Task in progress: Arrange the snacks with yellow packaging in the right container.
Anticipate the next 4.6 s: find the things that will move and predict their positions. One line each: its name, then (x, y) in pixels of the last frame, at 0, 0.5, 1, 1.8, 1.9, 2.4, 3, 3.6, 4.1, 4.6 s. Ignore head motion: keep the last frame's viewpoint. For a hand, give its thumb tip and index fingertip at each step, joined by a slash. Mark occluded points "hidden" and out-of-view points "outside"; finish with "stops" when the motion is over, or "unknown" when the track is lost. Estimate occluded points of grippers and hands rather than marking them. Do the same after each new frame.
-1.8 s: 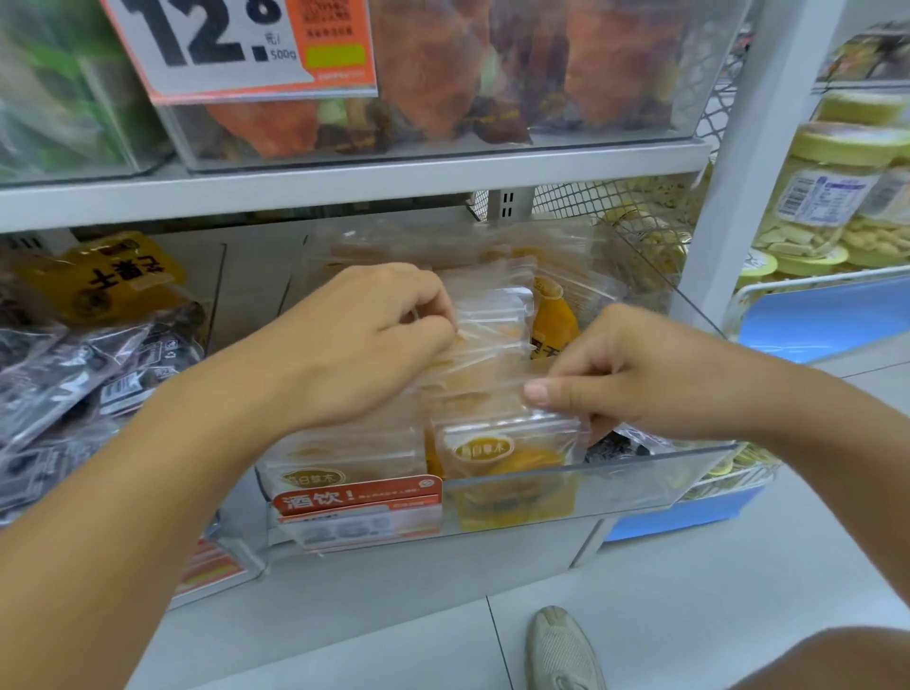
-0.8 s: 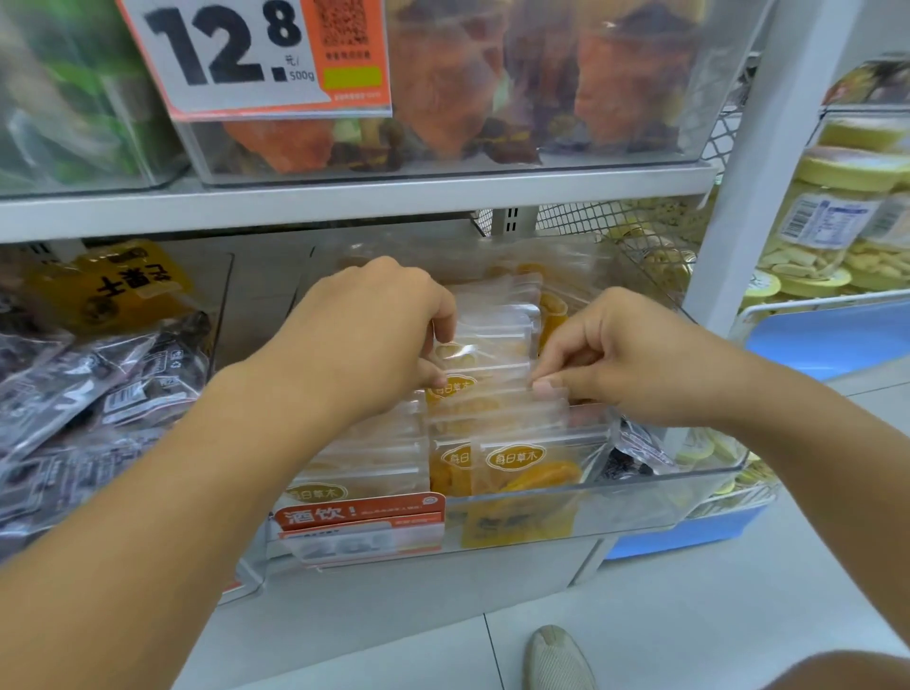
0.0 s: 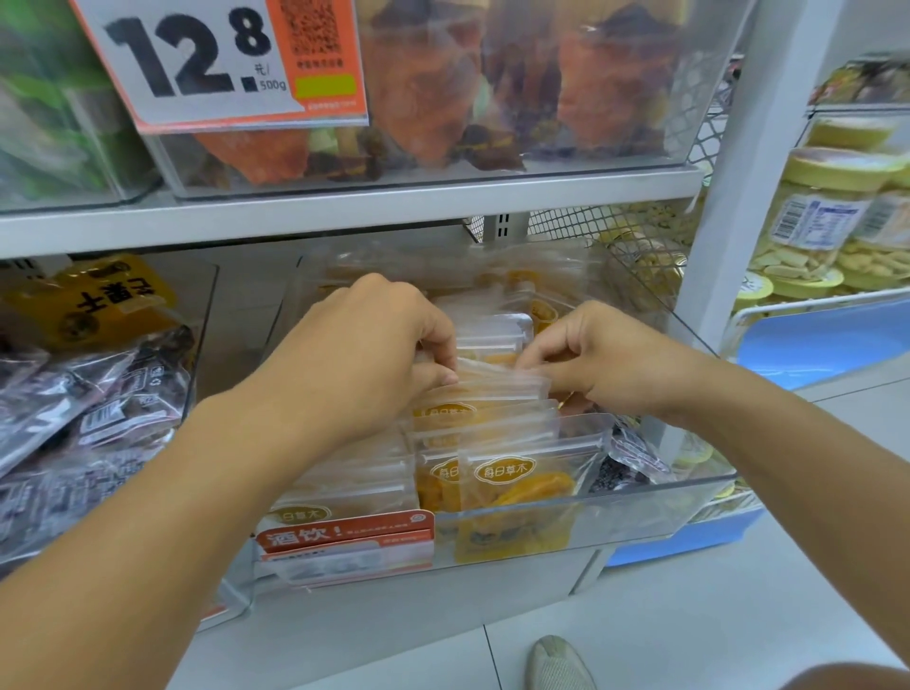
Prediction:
clear and yellow dried mango pouch: (546, 335) (546, 335) (546, 335) (546, 335) (546, 335) (555, 331) (564, 327) (559, 331) (570, 347) (572, 352)
left hand: (470, 367)/(459, 375) (464, 368)/(464, 370) (460, 376)/(448, 342) (493, 354)/(476, 344) (489, 306)/(472, 271) (465, 298)/(480, 300) (514, 291)/(504, 245) (495, 280)/(457, 251) (540, 297)/(548, 281) (520, 291)/(504, 281)
right hand: (518, 384)/(518, 397) (511, 355)/(511, 362) (525, 346)/(534, 363) (551, 346)/(551, 355) (574, 296)/(562, 313) (514, 317)/(494, 338) (567, 320)/(571, 293) (567, 315)/(565, 281) (586, 361)/(595, 333) (614, 349)/(608, 333)

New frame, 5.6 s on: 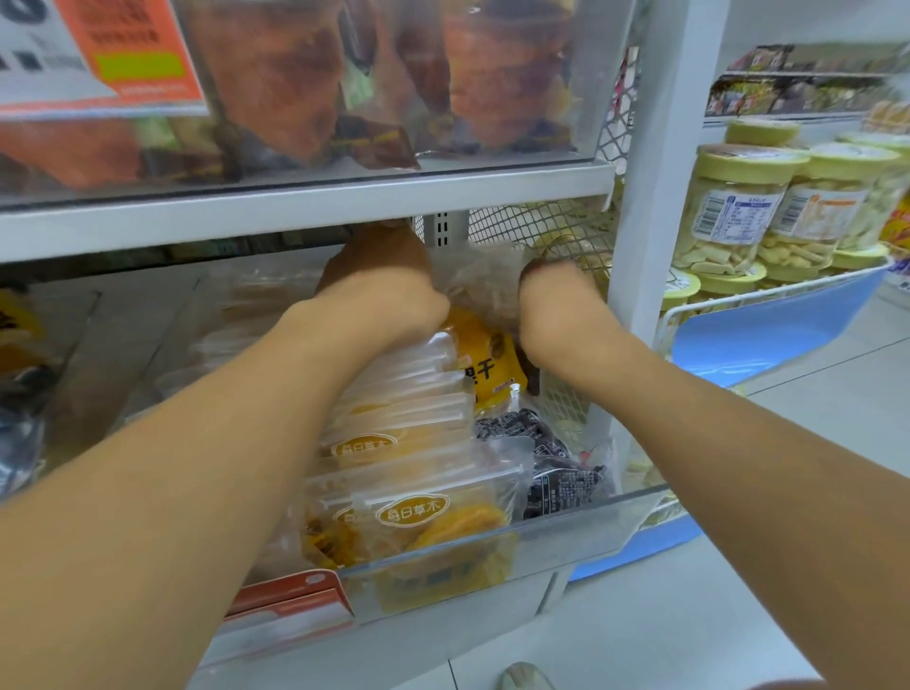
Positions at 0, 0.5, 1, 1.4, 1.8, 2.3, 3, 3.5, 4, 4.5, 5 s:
clear and yellow dried mango pouch: (486, 356) (492, 353) (490, 363) (481, 359) (487, 347) (504, 362) stops
clear and yellow dried mango pouch: hidden hidden hidden hidden hidden hidden hidden (410, 274) (369, 286) (370, 293) (356, 282)
left hand: (432, 301)/(418, 294) (444, 300)/(417, 293) (473, 330)/(438, 272) (439, 337)/(428, 267) (405, 316)/(381, 287) (453, 315)/(412, 308) (438, 277)/(429, 254) (414, 290)/(382, 264) (365, 317)/(369, 279) (371, 337)/(385, 351) (359, 324)/(368, 282)
right hand: (534, 313)/(538, 316) (543, 456)/(569, 455) (481, 364)/(508, 310) (469, 371)/(490, 270) (500, 322)/(490, 259) (430, 332)/(416, 280) (473, 326)/(454, 222) (474, 273)/(459, 237) (404, 294)/(396, 294) (424, 261)/(412, 274) (426, 257)/(396, 261)

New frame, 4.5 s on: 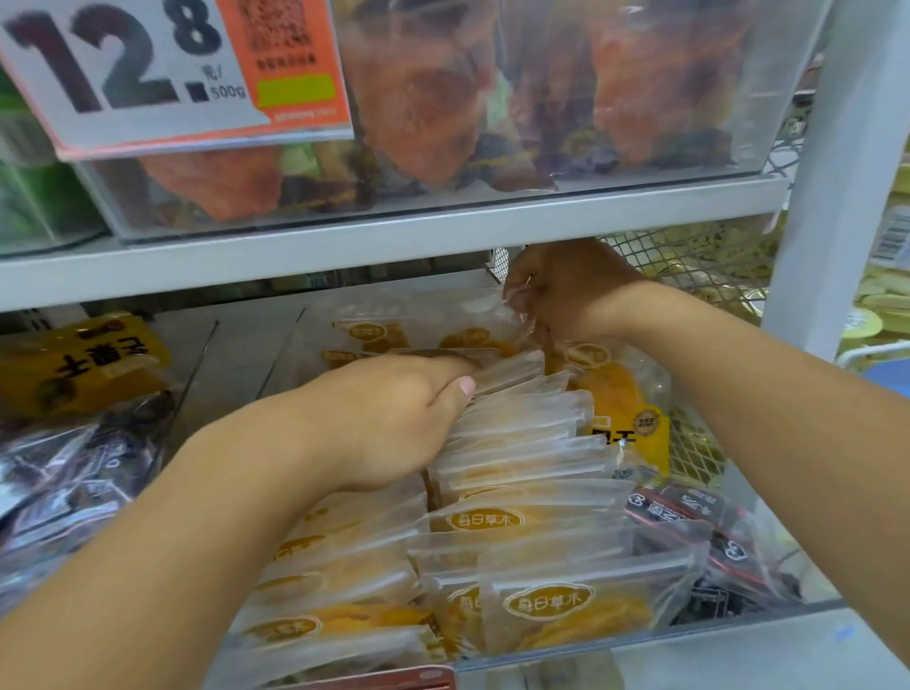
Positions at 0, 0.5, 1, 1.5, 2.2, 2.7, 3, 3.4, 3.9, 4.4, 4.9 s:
clear and yellow dried mango pouch: (614, 405) (614, 405) (614, 405) (621, 417) (624, 413) (629, 419) stops
clear and yellow dried mango pouch: hidden hidden hidden hidden (567, 321) (581, 332) (576, 332) (567, 325) (575, 334) (585, 326) (568, 324)
left hand: (478, 375)/(487, 391) (466, 361)/(472, 315) (506, 328)/(470, 301) (569, 353)/(536, 306) (567, 329)/(546, 314) (566, 350)/(559, 293) (560, 350)/(562, 290) (540, 339)/(553, 275) (531, 311)/(555, 309) (570, 278)/(561, 291) (545, 331)/(542, 307)
right hand: (525, 293)/(512, 307) (528, 288)/(497, 293) (508, 313)/(497, 291) (642, 393)/(604, 299) (623, 388)/(653, 377) (630, 316)/(615, 322) (616, 305)/(576, 285) (582, 340)/(578, 288) (600, 328)/(589, 301) (583, 314)/(606, 288) (533, 353)/(541, 336)

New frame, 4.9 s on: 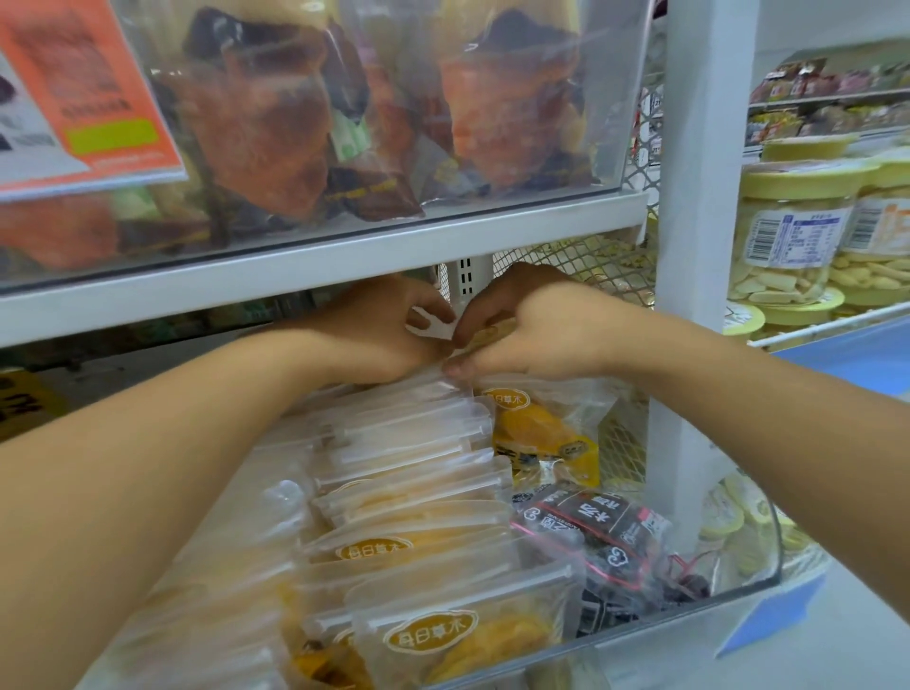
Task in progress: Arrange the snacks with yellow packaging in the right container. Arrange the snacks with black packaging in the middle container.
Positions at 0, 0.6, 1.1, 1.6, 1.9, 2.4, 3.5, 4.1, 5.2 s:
clear and yellow dried mango pouch: (540, 431) (549, 425) (552, 425) (552, 425) (549, 428) (541, 418) (551, 442) (545, 524) (545, 524)
clear and yellow dried mango pouch: (481, 341) (484, 343) (502, 344) (513, 333) (500, 335) hidden hidden hidden hidden
black snack packets with pink trim: (594, 531) (594, 531) (594, 531) (594, 531) (594, 531) (594, 531) (594, 531) (594, 531) (606, 418)
left hand: (462, 350)/(459, 326) (489, 296)/(464, 311) (513, 334)/(463, 343) (512, 381)/(503, 386) (498, 357)/(494, 371) (513, 309)/(486, 332) (560, 416)/(475, 369) (610, 511)/(527, 388) (506, 671)/(457, 571)
right hand: (441, 374)/(453, 355) (502, 371)/(526, 358) (548, 318)/(531, 310) (535, 322)/(514, 292) (506, 359)/(515, 324) (558, 331)/(553, 317) (522, 420)/(492, 292) (555, 491)/(575, 510) (620, 407)/(644, 424)

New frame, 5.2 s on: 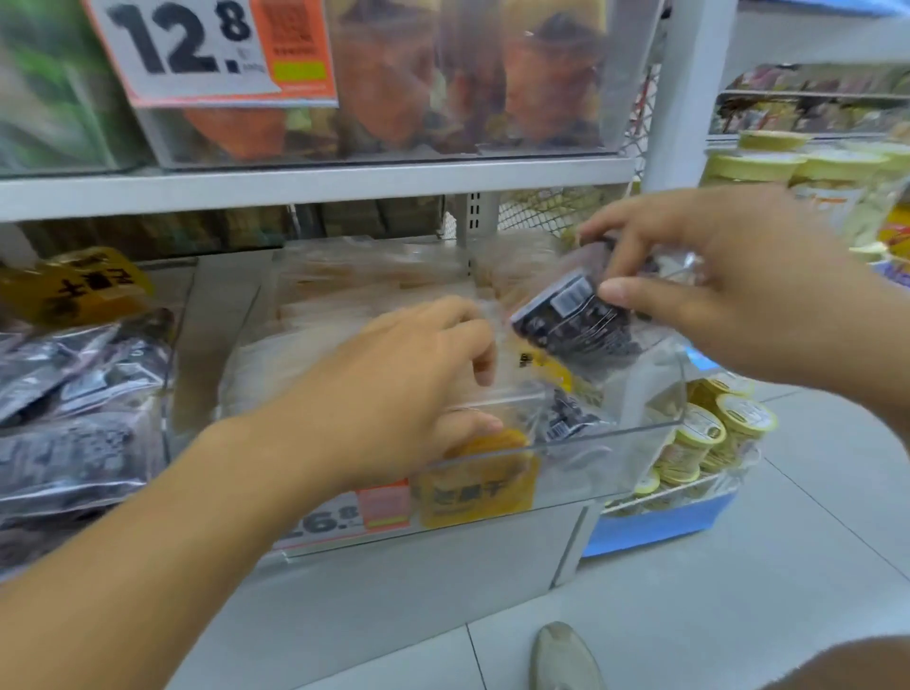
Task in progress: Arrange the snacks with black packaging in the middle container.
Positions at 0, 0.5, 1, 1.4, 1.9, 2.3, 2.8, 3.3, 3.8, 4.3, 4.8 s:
black snack packets with pink trim: (590, 306) (310, 293) (288, 262) (326, 315) (317, 312) (317, 312) (317, 312) (364, 303) (309, 315) (313, 310) (331, 321)
black snack packet: (569, 420) (569, 420) (569, 420) (569, 420) (569, 420) (550, 395) (562, 365) (434, 257) (372, 296) (378, 309) (390, 301)
left hand: (519, 426)/(490, 382) (305, 343)/(298, 292) (211, 327)/(259, 276) (286, 346)/(293, 322) (522, 427)/(506, 330) (517, 439)/(543, 363) (514, 427)/(556, 349) (430, 318)/(335, 255) (350, 338)/(327, 251) (345, 320)/(328, 272) (364, 328)/(283, 249)
right hand: (601, 289)/(614, 297) (320, 289)/(317, 283) (309, 277)/(264, 299) (326, 354)/(280, 250) (552, 425)/(553, 375) (537, 464)/(569, 440) (556, 380)/(543, 346) (498, 279)/(468, 237) (376, 382)/(341, 247) (384, 387)/(383, 245) (414, 351)/(401, 232)

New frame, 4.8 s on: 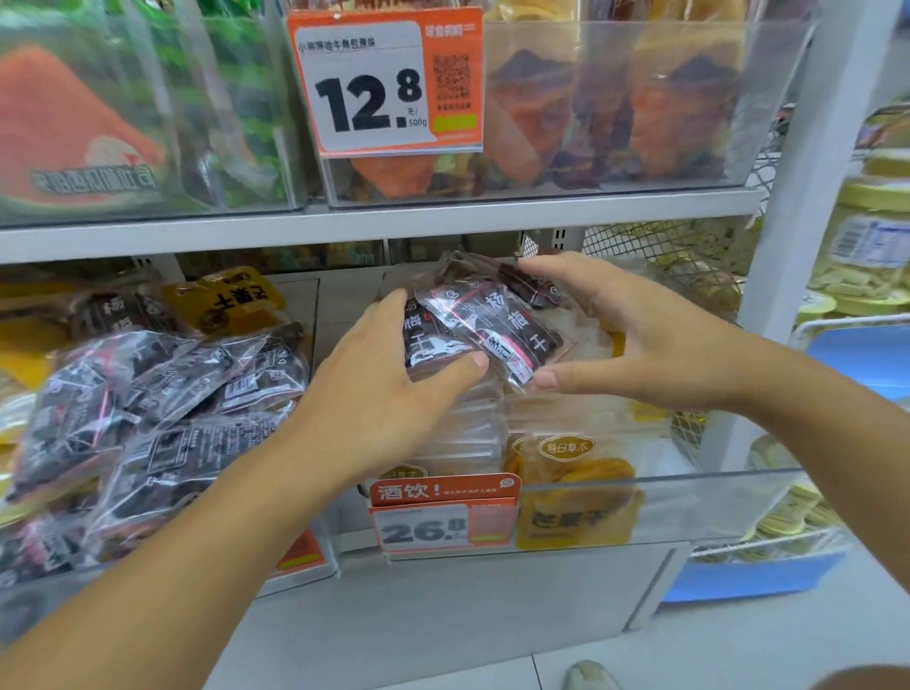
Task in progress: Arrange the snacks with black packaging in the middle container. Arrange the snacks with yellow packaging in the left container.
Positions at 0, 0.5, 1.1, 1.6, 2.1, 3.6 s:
black snack packets with pink trim: (427, 339) (483, 307) stops
bunch of yellow snack packets: (20, 367) (20, 367) (20, 367) (18, 404) (58, 389) (38, 426)
left hand: (486, 351)/(408, 274) (199, 385)/(172, 330) (136, 413)/(105, 347) outside outside outside
right hand: (536, 376)/(519, 261) (184, 420)/(193, 326) (151, 491)/(136, 347) outside outside/(24, 419) outside

